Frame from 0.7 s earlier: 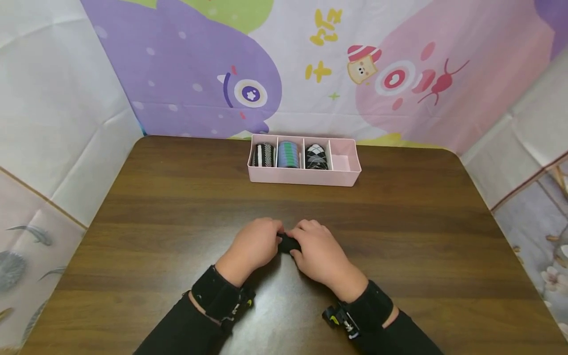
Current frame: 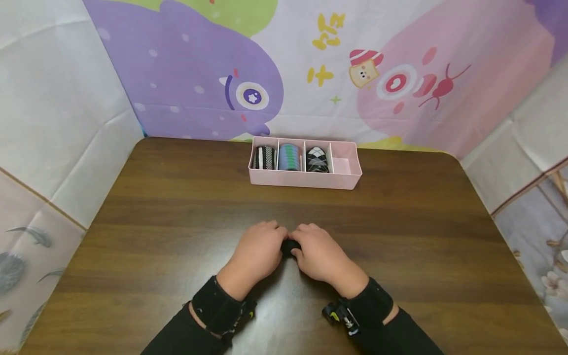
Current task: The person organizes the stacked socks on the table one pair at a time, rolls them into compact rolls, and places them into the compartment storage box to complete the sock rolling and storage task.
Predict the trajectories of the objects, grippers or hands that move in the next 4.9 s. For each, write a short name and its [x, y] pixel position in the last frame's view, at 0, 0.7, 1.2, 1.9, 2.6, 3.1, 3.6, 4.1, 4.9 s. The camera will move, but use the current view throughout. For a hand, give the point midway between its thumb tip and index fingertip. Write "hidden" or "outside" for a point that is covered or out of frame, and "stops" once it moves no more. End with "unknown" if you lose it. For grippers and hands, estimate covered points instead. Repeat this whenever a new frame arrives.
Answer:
rolled black socks: [289, 247] [287, 248] [287, 248] [281, 250] [280, 251] [303, 212] [345, 144] [341, 147] hidden
left hand: [279, 241] [280, 240] [277, 241] [249, 158] [252, 164] stops
right hand: [287, 243] [282, 245] [281, 247] [280, 247] [284, 250] [301, 214] [342, 149] [338, 152] [334, 162]

